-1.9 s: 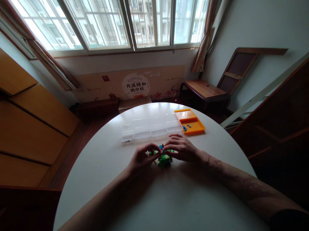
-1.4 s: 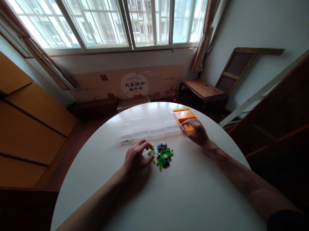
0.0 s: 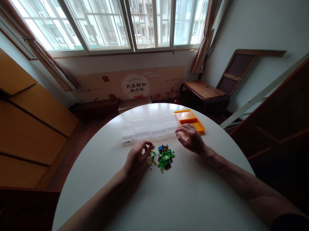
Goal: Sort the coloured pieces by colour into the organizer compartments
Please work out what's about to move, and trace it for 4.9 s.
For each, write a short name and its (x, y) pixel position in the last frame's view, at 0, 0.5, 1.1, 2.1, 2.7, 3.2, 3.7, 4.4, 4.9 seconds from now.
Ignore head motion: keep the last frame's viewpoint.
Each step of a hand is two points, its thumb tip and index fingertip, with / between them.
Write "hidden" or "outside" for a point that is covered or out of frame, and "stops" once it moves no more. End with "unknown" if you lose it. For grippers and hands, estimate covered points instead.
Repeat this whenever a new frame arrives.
small blue piece: hidden hidden (163, 150) (185, 127) hidden hidden hidden hidden hidden
small blue piece: hidden hidden hidden hidden hidden hidden (162, 150) (178, 131) (185, 127)
left hand: (152, 147)/(152, 148) (160, 152)/(158, 151) (161, 153)/(160, 153) (155, 152)/(157, 152) (157, 151)/(159, 151) (157, 149)/(158, 151) (160, 151)/(160, 151) (157, 150)/(157, 150) (156, 150)/(160, 146)
right hand: (177, 134)/(176, 135) (165, 153)/(165, 152) (165, 153)/(164, 153) (186, 128)/(187, 128) (185, 128)/(185, 129) (181, 130)/(181, 131) (164, 154)/(164, 152) (179, 132)/(180, 134) (186, 127)/(187, 128)

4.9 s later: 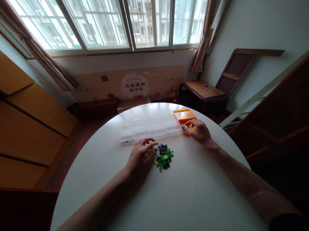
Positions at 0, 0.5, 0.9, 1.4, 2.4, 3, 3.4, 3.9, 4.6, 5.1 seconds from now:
small blue piece: hidden hidden hidden hidden (164, 148) (170, 139) (187, 125) (185, 125) hidden hidden
small blue piece: hidden hidden hidden hidden hidden hidden hidden hidden (164, 150) (176, 132)
left hand: (156, 149)/(159, 145) (156, 149)/(158, 149) (157, 147)/(156, 148) (159, 148)/(159, 147) (164, 150)/(163, 151) (159, 148)/(159, 148) (156, 156)/(157, 156) (159, 156)/(158, 156) (163, 150)/(162, 151) (157, 148)/(160, 146)
right hand: (185, 126)/(186, 127) (182, 127)/(183, 129) (175, 135)/(175, 136) (168, 148)/(166, 148) (166, 150)/(166, 150) (172, 140)/(172, 141) (186, 125)/(188, 126) (186, 124)/(187, 127) (165, 152)/(165, 150) (177, 132)/(178, 133)

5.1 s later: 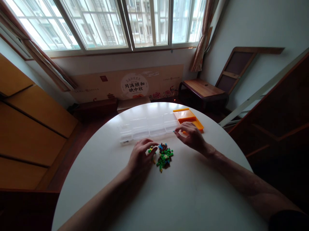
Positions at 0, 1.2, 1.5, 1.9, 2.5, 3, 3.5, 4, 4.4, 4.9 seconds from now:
small blue piece: hidden hidden hidden (166, 147) (187, 124) hidden hidden hidden hidden hidden
small blue piece: hidden hidden hidden hidden hidden hidden (167, 144) (174, 134) (187, 124) hidden
left hand: (156, 148)/(159, 146) (162, 139)/(162, 140) (163, 142)/(162, 143) (165, 145)/(164, 145) (161, 145)/(163, 144) (162, 141)/(163, 142) (165, 143)/(165, 144) (163, 142)/(165, 142) (163, 149)/(163, 148) (161, 149)/(162, 148)
right hand: (176, 132)/(177, 133) (176, 134)/(176, 135) (168, 144)/(167, 142) (168, 145)/(166, 146) (189, 124)/(189, 124) (183, 128)/(182, 130) (169, 145)/(168, 144) (176, 134)/(176, 136) (188, 124)/(189, 124) (186, 126)/(186, 126)

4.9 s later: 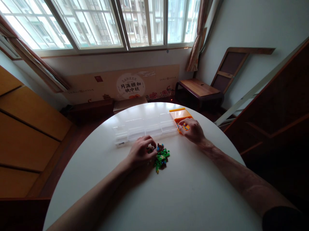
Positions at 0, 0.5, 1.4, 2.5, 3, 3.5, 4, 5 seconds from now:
small blue piece: hidden hidden hidden (163, 144) (162, 145) (181, 124) hidden hidden
left hand: (155, 150)/(155, 149) (152, 150)/(153, 146) (152, 149)/(155, 146) (159, 145)/(159, 146) (159, 145)/(158, 145) (155, 151)/(157, 150) (158, 147)/(158, 148) (155, 150)/(153, 150)
right hand: (180, 126)/(180, 126) (179, 127)/(178, 127) (178, 127)/(177, 128) (165, 146)/(164, 145) (164, 145)/(164, 146) (182, 125)/(182, 125) (178, 127)/(178, 129) (181, 126)/(182, 126)

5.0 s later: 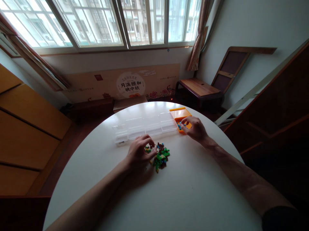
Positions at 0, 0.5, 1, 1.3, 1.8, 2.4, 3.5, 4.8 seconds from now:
small blue piece: hidden hidden hidden hidden (162, 144) (180, 124) hidden hidden
left hand: (154, 149)/(153, 149) (154, 151)/(155, 150) (156, 149)/(156, 150) (157, 143)/(157, 145) (160, 145)/(160, 146) (156, 148)/(158, 146) (157, 147)/(159, 145) (160, 144)/(159, 146)
right hand: (182, 125)/(182, 125) (181, 125)/(181, 125) (181, 125)/(181, 126) (177, 128)/(176, 130) (163, 145)/(163, 146) (180, 125)/(181, 126) (179, 126)/(179, 126) (163, 146)/(163, 147)

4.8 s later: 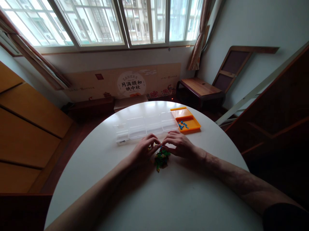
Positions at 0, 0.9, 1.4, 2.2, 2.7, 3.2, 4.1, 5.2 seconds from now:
small blue piece: (162, 146) (180, 125) hidden hidden hidden hidden hidden hidden
small blue piece: hidden hidden hidden (162, 146) (180, 125) hidden hidden hidden
small blue piece: hidden hidden hidden hidden hidden (161, 145) (183, 125) hidden
left hand: (160, 145)/(160, 147) (158, 150)/(160, 149) (158, 149)/(159, 149) (161, 148)/(160, 147) (156, 145)/(157, 145) (154, 147)/(155, 147) (154, 160)/(157, 158) (155, 168)/(156, 166)
right hand: (163, 147)/(163, 148) (182, 125)/(182, 126) (179, 127)/(179, 128) (163, 147)/(164, 147) (181, 126)/(181, 127) (161, 146)/(161, 146) (184, 126)/(183, 126) (160, 164)/(159, 164)

